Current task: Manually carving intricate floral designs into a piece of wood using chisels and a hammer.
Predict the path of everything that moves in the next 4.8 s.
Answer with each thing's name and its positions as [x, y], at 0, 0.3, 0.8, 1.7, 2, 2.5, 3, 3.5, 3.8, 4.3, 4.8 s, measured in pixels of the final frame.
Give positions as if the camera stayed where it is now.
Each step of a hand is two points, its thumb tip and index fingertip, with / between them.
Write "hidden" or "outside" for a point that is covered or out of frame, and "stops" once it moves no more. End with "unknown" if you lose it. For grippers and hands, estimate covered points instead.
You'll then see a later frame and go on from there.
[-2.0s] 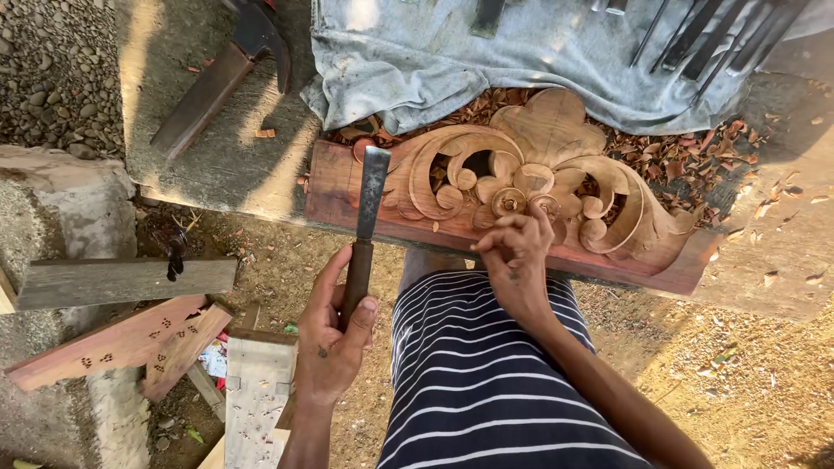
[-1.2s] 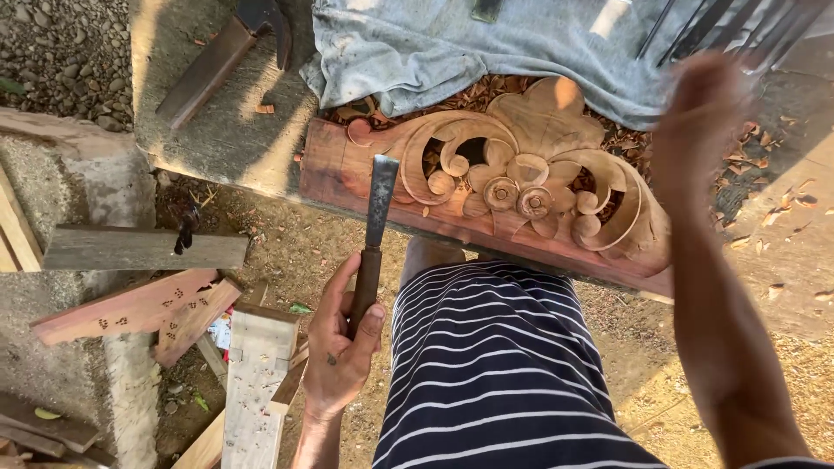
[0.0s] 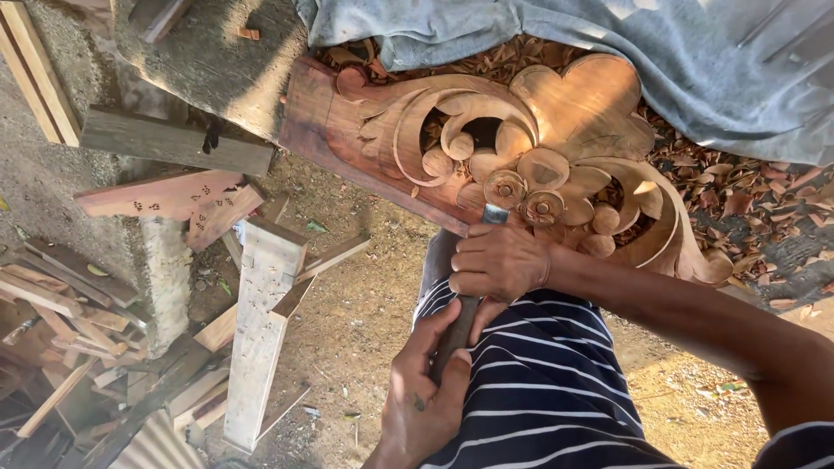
flat chisel with dark wooden handle: [467, 307] [469, 307] [472, 307] [467, 301] [467, 294] [478, 325] [460, 303] [462, 301] [465, 300] [461, 302] [428, 264]
left hand: [460, 354]/[455, 307] [464, 352]/[459, 307] [467, 357]/[463, 311] [459, 377]/[435, 398] [454, 373]/[432, 395] [469, 362]/[453, 316] [453, 339]/[446, 307] [456, 338]/[447, 305] [457, 338]/[450, 305] [449, 340]/[442, 310] [410, 287]/[422, 258]
right hand: [478, 342]/[463, 285] [479, 341]/[465, 282] [483, 341]/[467, 280] [476, 331]/[472, 269] [472, 325]/[475, 267] [471, 347]/[476, 301] [476, 339]/[461, 279] [480, 339]/[466, 278] [478, 334]/[470, 273] [478, 333]/[475, 267] [436, 305]/[447, 261]

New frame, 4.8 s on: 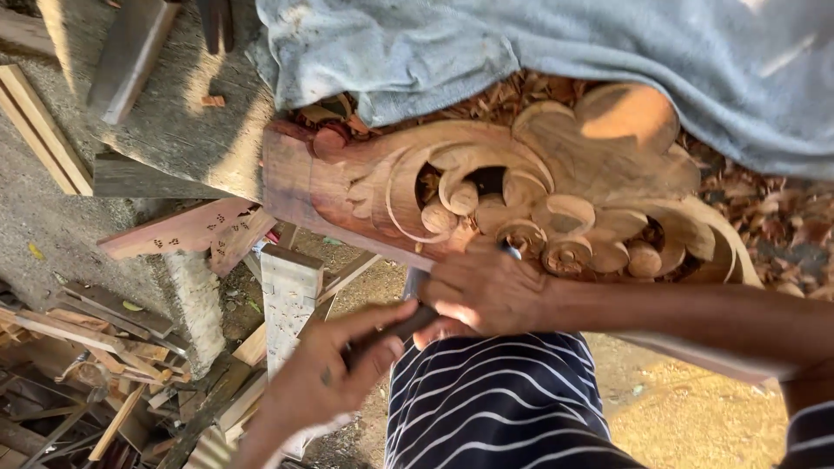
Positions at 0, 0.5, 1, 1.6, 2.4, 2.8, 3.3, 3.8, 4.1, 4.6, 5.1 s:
flat chisel with dark wooden handle: [420, 317] [449, 353] [455, 353] [436, 341] [420, 358] [437, 355] [443, 350] [439, 352] [435, 350] [439, 341] [420, 333]
left hand: [398, 350]/[413, 310] [435, 395]/[428, 350] [445, 399]/[437, 351] [417, 375]/[418, 330] [394, 407]/[404, 354] [416, 399]/[417, 353] [417, 394]/[424, 348] [405, 397]/[418, 350] [402, 391]/[418, 345] [426, 402]/[419, 336] [363, 425]/[321, 417]
right hand: [433, 359]/[441, 310] [454, 387]/[462, 332] [461, 391]/[469, 334] [439, 374]/[459, 323] [421, 403]/[418, 330] [445, 396]/[447, 331] [451, 396]/[453, 328] [453, 391]/[456, 319] [449, 385]/[450, 314] [442, 380]/[450, 311] [436, 367]/[447, 307]

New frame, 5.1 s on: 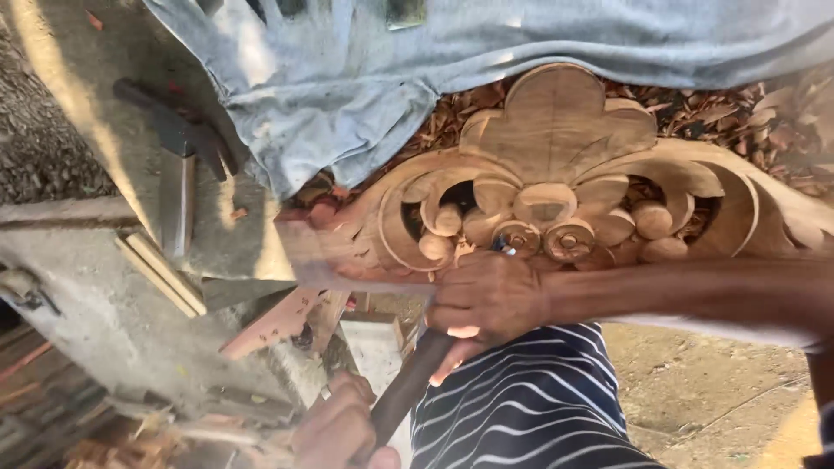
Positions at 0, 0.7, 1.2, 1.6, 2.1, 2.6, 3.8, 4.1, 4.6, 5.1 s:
flat chisel with dark wooden handle: [433, 347] [448, 349] [437, 338] [427, 251] [441, 346] [444, 347] [434, 339] [423, 295] [535, 246] [322, 283]
left hand: [394, 438]/[358, 435] [430, 399]/[435, 356] [412, 382]/[427, 338] [381, 270]/[428, 256] [419, 389]/[426, 347] [417, 389]/[425, 344] [403, 379]/[418, 332] [395, 318]/[422, 279] [578, 240]/[529, 214] [310, 321]/[359, 247]
right hand: [454, 376]/[450, 318] [460, 386]/[464, 323] [449, 368]/[451, 306] [420, 292]/[432, 242] [445, 387]/[450, 319] [451, 385]/[457, 316] [439, 373]/[447, 303] [415, 334]/[445, 281] [525, 241]/[551, 217] [529, 306]/[547, 246]

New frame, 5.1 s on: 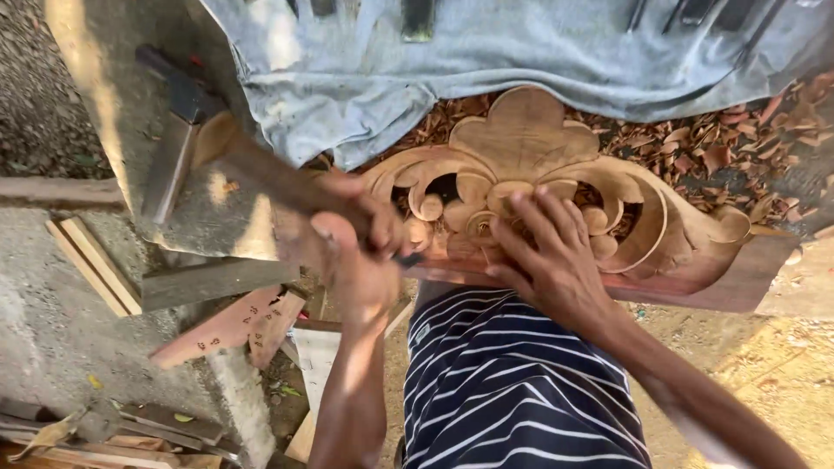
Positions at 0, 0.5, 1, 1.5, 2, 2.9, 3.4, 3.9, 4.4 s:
flat chisel with dark wooden handle: [326, 206] [411, 183] [366, 202] hidden hidden [605, 204] [488, 133] [504, 123] [471, 157]
left hand: [314, 232]/[358, 185] [399, 242]/[457, 211] [441, 241]/[472, 210] [439, 217]/[458, 207] [473, 180]/[493, 187] [622, 197]/[647, 221] [481, 149]/[517, 159] [495, 175]/[524, 170] [493, 185]/[515, 186]
right hand: [492, 269]/[506, 214] [553, 157]/[565, 159] [300, 252]/[272, 174] [269, 217]/[348, 219] [353, 67]/[385, 122] [678, 204]/[653, 180] [562, 264]/[569, 275] [462, 126]/[468, 19] [410, 136]/[448, 122]

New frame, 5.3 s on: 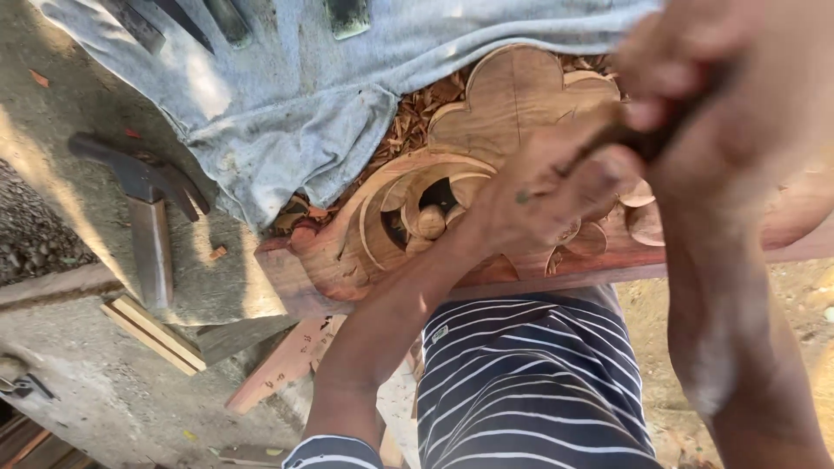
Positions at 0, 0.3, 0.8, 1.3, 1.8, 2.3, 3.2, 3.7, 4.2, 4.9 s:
flat chisel with dark wooden handle: [615, 138] [683, 248] [532, 152] [588, 176] [656, 205] [651, 279] [459, 375] [495, 331] [505, 327] [508, 319]
left hand: [605, 171]/[629, 175] [711, 271]/[703, 252] [511, 194]/[557, 180] [513, 217]/[515, 229] [649, 239]/[660, 220] [682, 321]/[691, 282] [472, 454]/[432, 391] [519, 391]/[493, 345] [525, 380]/[506, 344] [534, 372]/[510, 335]
right hand: [727, 37]/[645, 80] outside/[803, 231] [649, 178]/outside [521, 75]/[507, 165] outside/[761, 157] outside/[795, 296] [474, 408]/[460, 342] [527, 350]/[469, 316] [533, 348]/[479, 312] [539, 340]/[486, 299]

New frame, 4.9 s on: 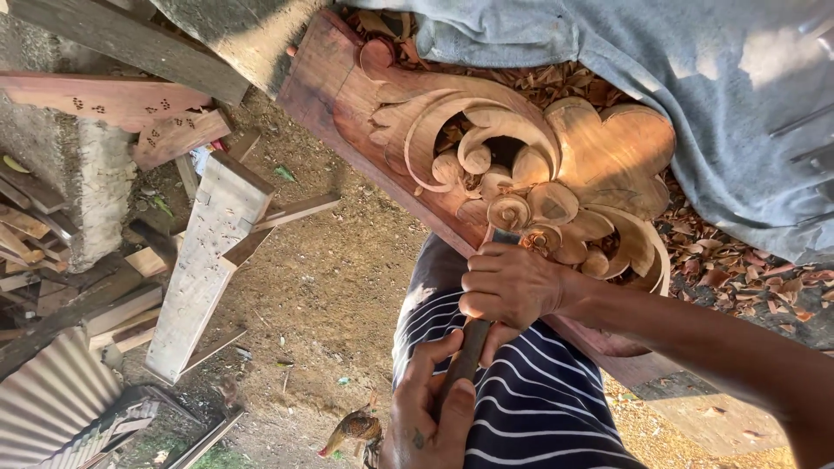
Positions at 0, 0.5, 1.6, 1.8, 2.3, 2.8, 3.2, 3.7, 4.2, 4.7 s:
flat chisel with dark wooden handle: [476, 332] [481, 339] [479, 387] [482, 370] [484, 357] [496, 358] [487, 361] [475, 368] [483, 358] [488, 352]
left hand: [461, 387]/[457, 341] [468, 393]/[461, 351] outside/[510, 409] outside/[502, 395] [491, 456]/[506, 381] [522, 459]/[518, 387] [494, 457]/[484, 390] [493, 452]/[450, 405] [486, 467]/[507, 387] [496, 439]/[509, 376]
right hand: [486, 369]/[475, 303] [489, 381]/[490, 311] [475, 382]/[493, 344] [468, 352]/[494, 332] [469, 328]/[495, 323] [482, 344]/[506, 329] [476, 332]/[497, 324] [468, 333]/[495, 329] [473, 332]/[491, 326] [478, 325]/[495, 320]

